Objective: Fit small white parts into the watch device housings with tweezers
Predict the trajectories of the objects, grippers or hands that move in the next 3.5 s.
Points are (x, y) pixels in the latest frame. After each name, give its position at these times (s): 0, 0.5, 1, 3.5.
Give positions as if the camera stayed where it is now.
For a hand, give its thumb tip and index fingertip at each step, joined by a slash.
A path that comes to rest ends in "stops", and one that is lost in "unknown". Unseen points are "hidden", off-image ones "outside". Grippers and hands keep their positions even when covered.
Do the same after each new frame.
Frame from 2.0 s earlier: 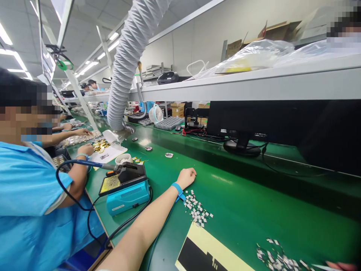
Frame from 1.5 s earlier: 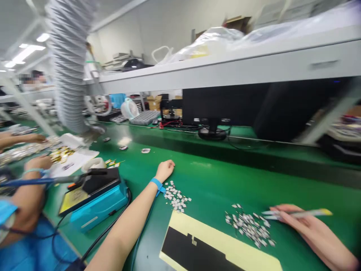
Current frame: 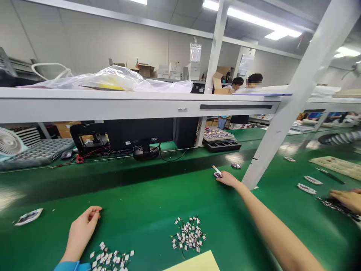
white-tipped metal tweezers: (218, 172) (198, 177) (184, 184) outside
watch housing with circuit board: (218, 175) (199, 182) (180, 188) outside
left hand: (97, 212)/(99, 210) (93, 215)/(99, 212) (86, 211)/(89, 204) outside
right hand: (215, 177)/(216, 176) (195, 184)/(195, 181) (179, 192)/(181, 189) unknown

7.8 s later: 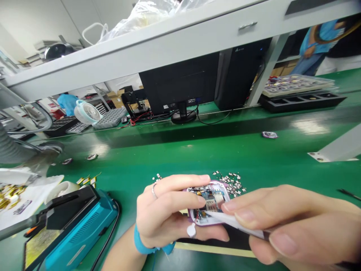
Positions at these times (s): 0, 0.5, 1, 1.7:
white-tipped metal tweezers: hidden (254, 227) (310, 113) (259, 131)
watch housing with circuit board: (208, 202) (208, 203) (166, 142) (152, 155)
watch housing with circuit board: (270, 135) (270, 135) (270, 135) (262, 132)
left hand: (229, 237)/(207, 203) (226, 237)/(205, 207) (167, 147)/(163, 146) (156, 156)/(152, 150)

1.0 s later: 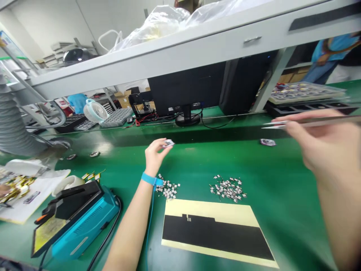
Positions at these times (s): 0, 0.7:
white-tipped metal tweezers: (310, 123) (262, 138)
watch housing with circuit board: (169, 143) (154, 155)
left hand: (169, 148)/(165, 147) (158, 157)/(154, 150)
right hand: (279, 123)/(278, 121) (256, 142)/(258, 141)

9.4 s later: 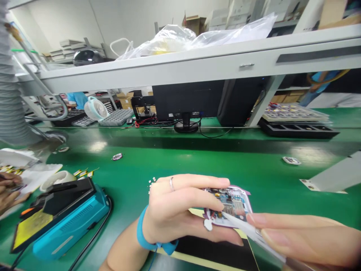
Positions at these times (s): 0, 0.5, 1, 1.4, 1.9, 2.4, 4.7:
white-tipped metal tweezers: hidden hidden hidden (278, 153) (266, 150) (254, 181) (300, 203)
watch housing with circuit board: (227, 205) (190, 155) (162, 148) (155, 156) stops
watch housing with circuit board: (291, 160) (291, 160) (283, 158) (280, 158) (260, 155) (216, 179) (216, 186)
left hand: (246, 242)/(228, 214) (196, 169)/(189, 165) (163, 149)/(158, 146) (157, 157)/(152, 150) (142, 142)/(138, 138) (217, 196)/(224, 161) (227, 201)/(219, 197)

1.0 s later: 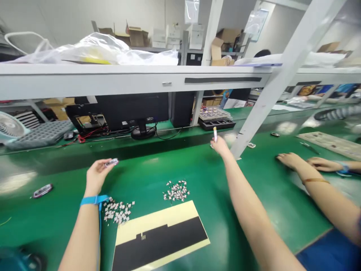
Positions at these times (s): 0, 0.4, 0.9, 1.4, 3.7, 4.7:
white-tipped metal tweezers: hidden (210, 144) (201, 144) (179, 172) (186, 181) (171, 184)
watch housing with circuit board: (112, 163) (108, 173) (103, 174) stops
watch housing with circuit board: (210, 148) (211, 147) (198, 148) (160, 179) (159, 186) (157, 192)
left hand: (115, 163)/(109, 161) (111, 173)/(105, 167) (85, 162)/(79, 158) (157, 194)/(155, 163) (159, 197)/(152, 196) (154, 199)/(145, 204)

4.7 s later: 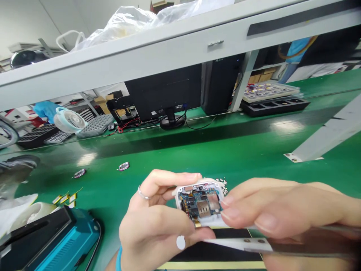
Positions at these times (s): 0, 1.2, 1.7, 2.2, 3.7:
white-tipped metal tweezers: hidden hidden (246, 244) (237, 244) hidden
watch housing with circuit board: (202, 203) (204, 210) (205, 215) (205, 214) (208, 222)
left hand: (209, 230)/(196, 234) (224, 255)/(201, 221) outside/(198, 219) (228, 263)/(200, 217) outside/(197, 226)

